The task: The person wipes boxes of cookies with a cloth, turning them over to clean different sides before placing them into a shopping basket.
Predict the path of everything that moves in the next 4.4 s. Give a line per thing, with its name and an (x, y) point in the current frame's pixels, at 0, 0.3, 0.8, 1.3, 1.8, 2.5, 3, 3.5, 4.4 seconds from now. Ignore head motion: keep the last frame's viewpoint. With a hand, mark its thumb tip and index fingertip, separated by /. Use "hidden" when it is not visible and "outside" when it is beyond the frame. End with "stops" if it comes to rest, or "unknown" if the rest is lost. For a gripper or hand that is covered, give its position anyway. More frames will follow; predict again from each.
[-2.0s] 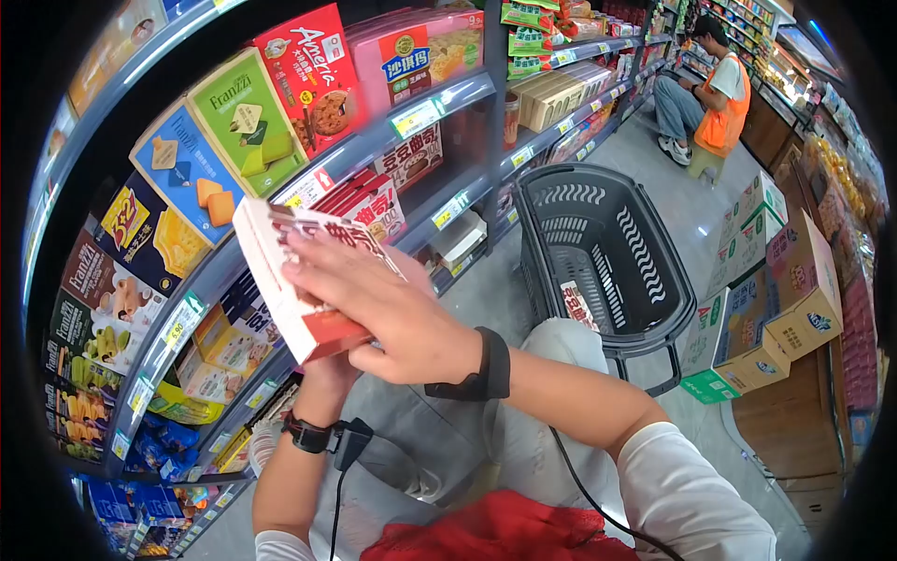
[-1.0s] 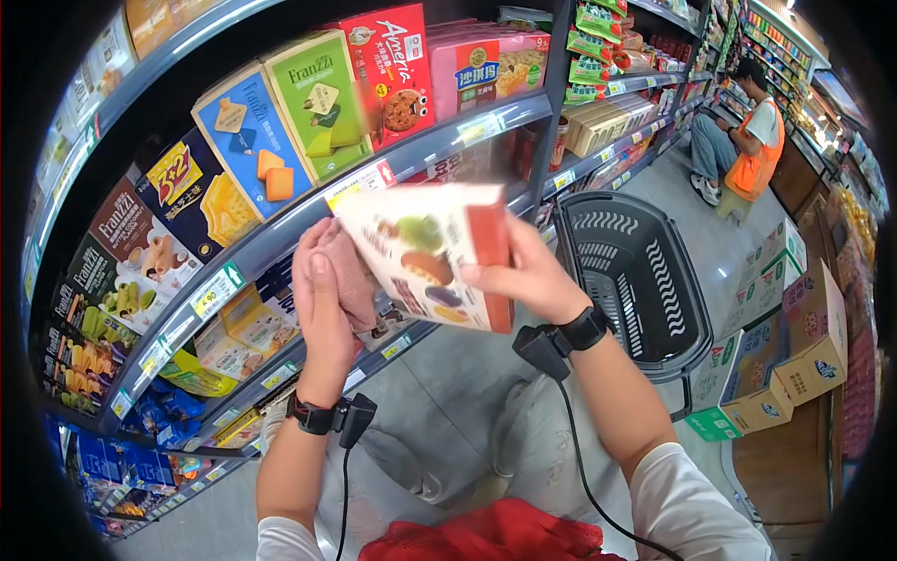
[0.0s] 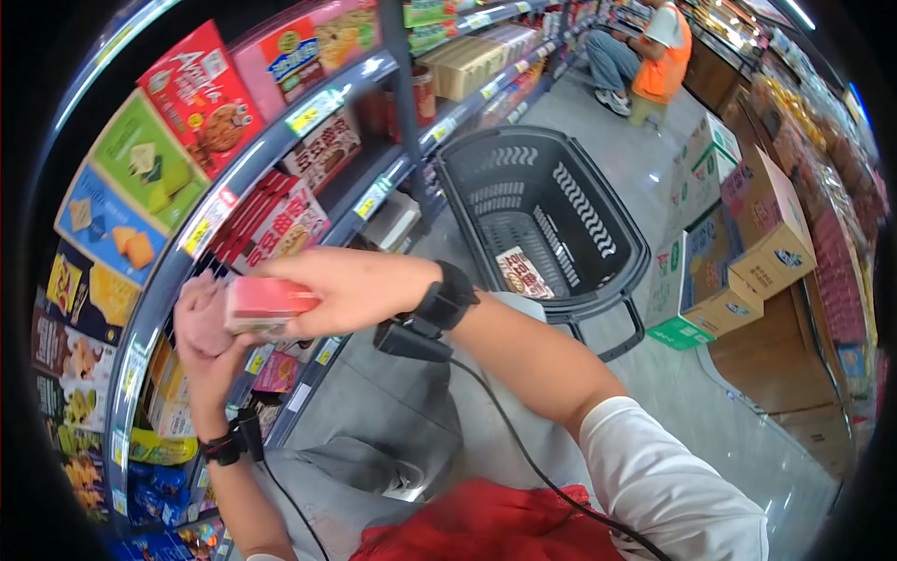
pink cloth: (206, 317) (198, 310) (329, 304) (305, 336) (305, 341) (291, 341) (282, 342) (227, 338) (237, 333)
white and red cookie box: (266, 306) (320, 362) (489, 363) (532, 229) (522, 270) stops
white and red cookie box: (324, 149) (324, 149) (324, 149) (324, 149) (324, 149) (317, 164) (351, 166) (295, 297) (291, 337)
left hand: (254, 333)/(207, 283) (202, 346)/(197, 323) (334, 321)/(308, 330) (301, 331)/(285, 318) (307, 339)/(287, 318) (300, 340)/(283, 321) (283, 328)/(267, 307) (198, 322)/(207, 292) (234, 331)/(232, 306)
right hand: (289, 338)/(260, 303) (386, 294)/(331, 282) (534, 345)/(505, 301) (552, 230)/(558, 222) (522, 212)/(526, 215) (332, 151)/(315, 139) (379, 143)/(369, 135) (296, 288)/(294, 257) (268, 378)/(266, 319)

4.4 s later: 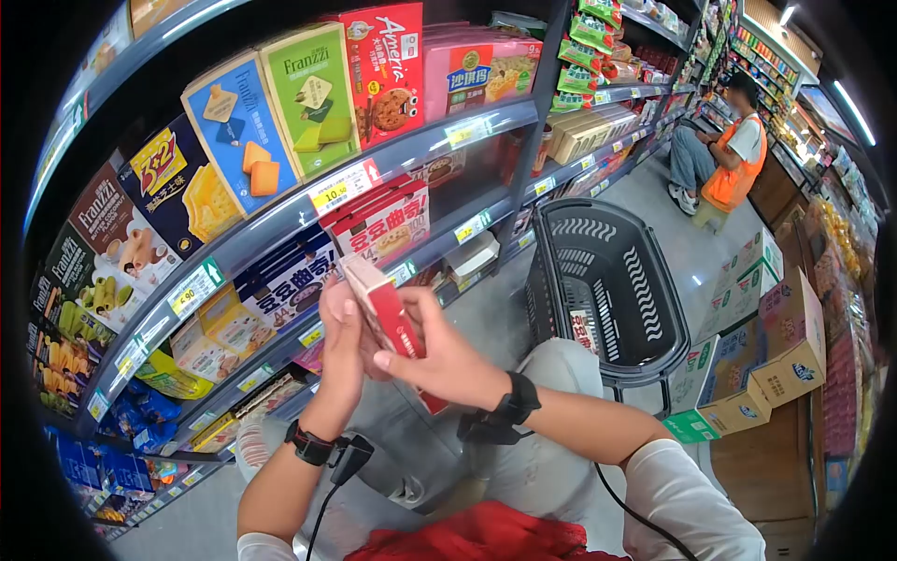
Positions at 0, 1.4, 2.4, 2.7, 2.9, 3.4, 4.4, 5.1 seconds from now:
pink cloth: (341, 302) (350, 302) (337, 298) (364, 311) (379, 287) (377, 281) (362, 320) (378, 334)
white and red cookie box: (392, 325) (430, 286) (390, 327) (396, 298) (418, 249) (462, 228) (405, 325) (453, 271)
left hand: (346, 299)/(339, 275) (375, 304)/(359, 268) (356, 299)/(321, 249) (401, 333)/(364, 256) (439, 356)/(416, 285) (424, 351)/(433, 293) (369, 304)/(368, 285) (363, 308)/(358, 280)
right hand: (380, 355)/(390, 300) (456, 254)/(453, 242) (387, 336)/(388, 280) (406, 316)/(407, 257) (440, 286)/(431, 244) (527, 233)/(506, 207) (412, 346)/(409, 316) (492, 242)/(480, 234)

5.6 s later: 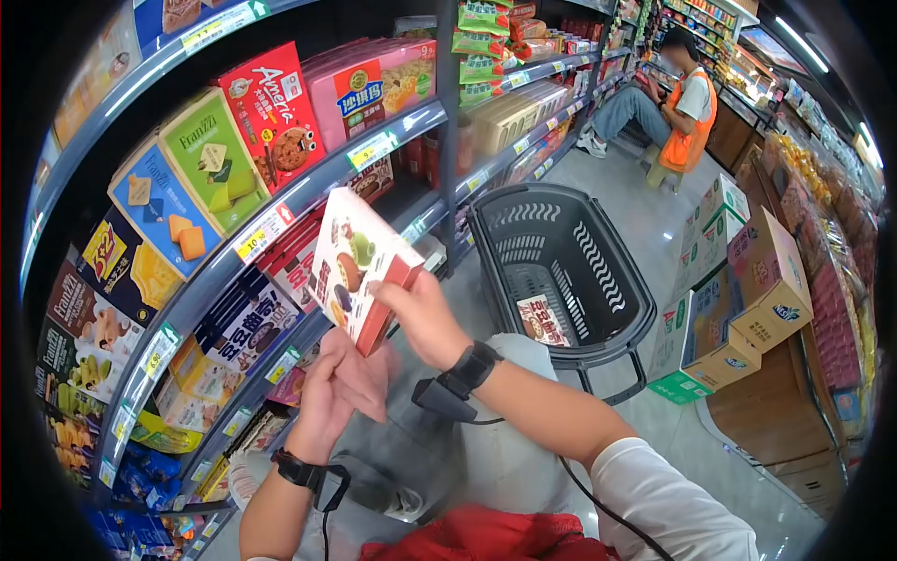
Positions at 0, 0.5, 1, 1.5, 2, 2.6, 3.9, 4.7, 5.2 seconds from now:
pink cloth: (363, 373) (290, 349) (367, 309) (395, 363) (372, 351) (360, 347) (340, 341) (268, 321) (253, 317)
white and red cookie box: (362, 268) (361, 281) (496, 275) (571, 281) (542, 310) (531, 312) stops
white and red cookie box: (371, 181) (371, 181) (371, 181) (371, 181) (371, 181) (371, 181) (412, 213) (316, 368) (326, 323)
left hand: (337, 349)/(352, 336) (317, 337)/(300, 307) (394, 311)/(383, 277) (374, 349)/(367, 326) (350, 332)/(339, 317) (341, 329)/(333, 314) (320, 329)/(312, 306) (262, 332)/(253, 305) (252, 325)/(245, 309)
right hand: (374, 284)/(367, 259) (442, 259)/(429, 191) (532, 288)/(506, 248) (577, 292)/(576, 284) (546, 324)/(547, 319) (548, 326)/(531, 309) (452, 208)/(450, 191) (329, 362)/(316, 337) (336, 315)/(329, 296)

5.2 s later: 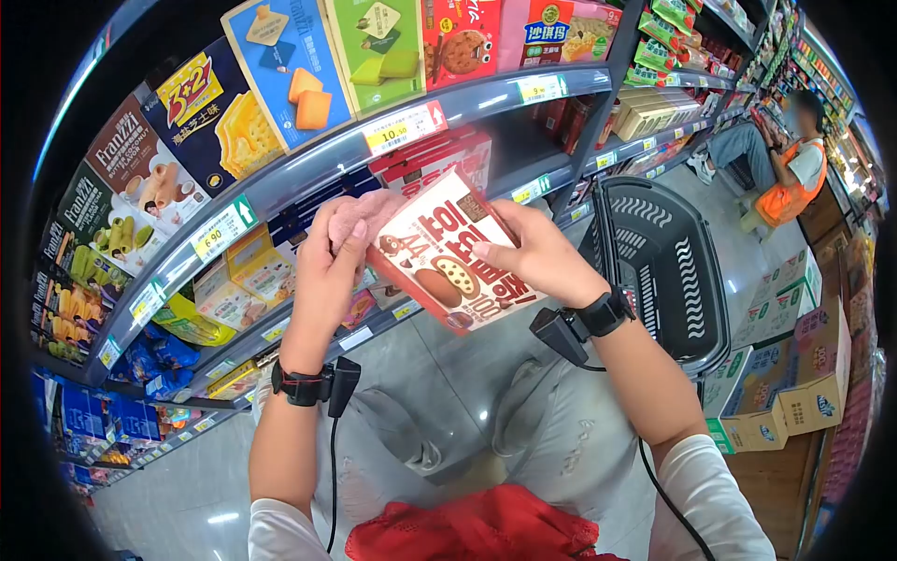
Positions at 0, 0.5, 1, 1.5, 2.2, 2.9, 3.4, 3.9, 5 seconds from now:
pink cloth: (364, 219) (423, 245) (455, 224) (408, 212) (420, 254) (448, 282) (387, 253) (424, 228) (510, 295)
white and red cookie box: (455, 252) (446, 298) (502, 217) (456, 268) (507, 188) (500, 206) (472, 246) (447, 311) (654, 188)
left hand: (362, 228)/(355, 207) (428, 264)/(422, 223) (468, 294)/(469, 250) (424, 250)/(413, 212) (417, 251)/(407, 218) (405, 250)/(426, 238) (379, 246)/(419, 227) (394, 249)/(447, 246) (476, 285)/(481, 256)
right hand: (475, 247)/(469, 223) (437, 267)/(429, 251) (539, 179)/(516, 176) (478, 224)/(464, 218) (572, 172)/(542, 159) (538, 196)/(520, 185) (512, 216)/(486, 203) (446, 261)/(451, 215) (699, 148)/(685, 148)

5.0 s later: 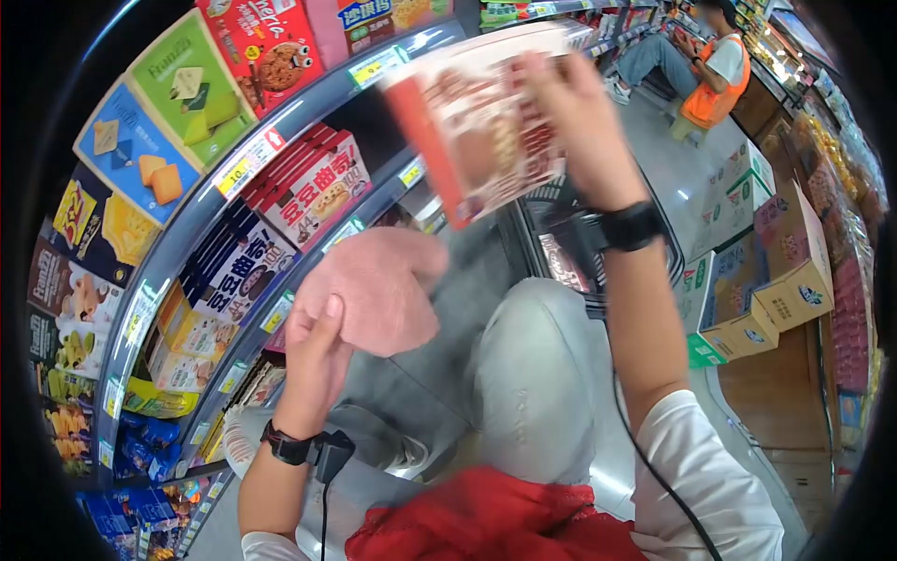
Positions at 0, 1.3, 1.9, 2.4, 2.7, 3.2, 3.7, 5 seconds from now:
pink cloth: (376, 289) (372, 295) (384, 290) (391, 291) (388, 292) (383, 314) hidden (319, 274)
white and red cookie box: (561, 262) hidden hidden hidden hidden (578, 160) (326, 160) (393, 263)
white and red cookie box: (484, 123) (561, 248) (560, 253) (560, 261) (558, 256) (593, 204) (366, 244) (398, 280)
left hand: (329, 293)/(341, 259) (330, 276)/(348, 260) (350, 272)/(363, 257) (346, 274)/(357, 261) (349, 273)/(362, 261) (363, 305)/(380, 288) (346, 351)/(302, 244) (376, 330)/(349, 283)
right hand: (527, 58)/(522, 66) (558, 277)/(567, 276) (555, 275)/(564, 267) (555, 261)/(562, 264) (552, 254)/(558, 255) (608, 211)/(616, 185) (415, 266)/(401, 165) (447, 273)/(412, 223)

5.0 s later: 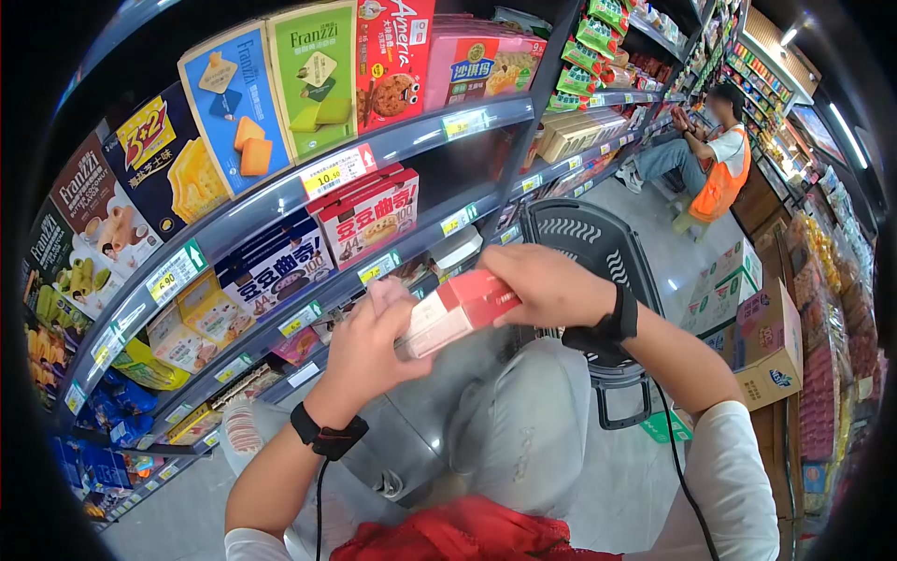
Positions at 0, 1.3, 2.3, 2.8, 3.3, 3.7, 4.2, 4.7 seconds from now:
pink cloth: (388, 295) (389, 309) (399, 316) (397, 316) (397, 315) (396, 314) (394, 326) (422, 336)
white and red cookie box: (462, 317) (451, 186) (450, 182) (448, 180) (435, 177) (434, 171) (448, 161) (448, 161)
left hand: (428, 356)/(417, 310) (414, 347)/(413, 324) (422, 357)/(424, 336) (418, 357)/(420, 334) (416, 353)/(417, 332) (416, 352)/(418, 329) (411, 348)/(416, 331) (421, 334)/(427, 320)
right hand: (503, 319)/(488, 273) (465, 166)/(471, 156) (443, 193)/(434, 149) (440, 187)/(432, 148) (436, 168)/(426, 141) (431, 145)/(430, 123) (546, 223)/(543, 215) (567, 323)/(575, 326)

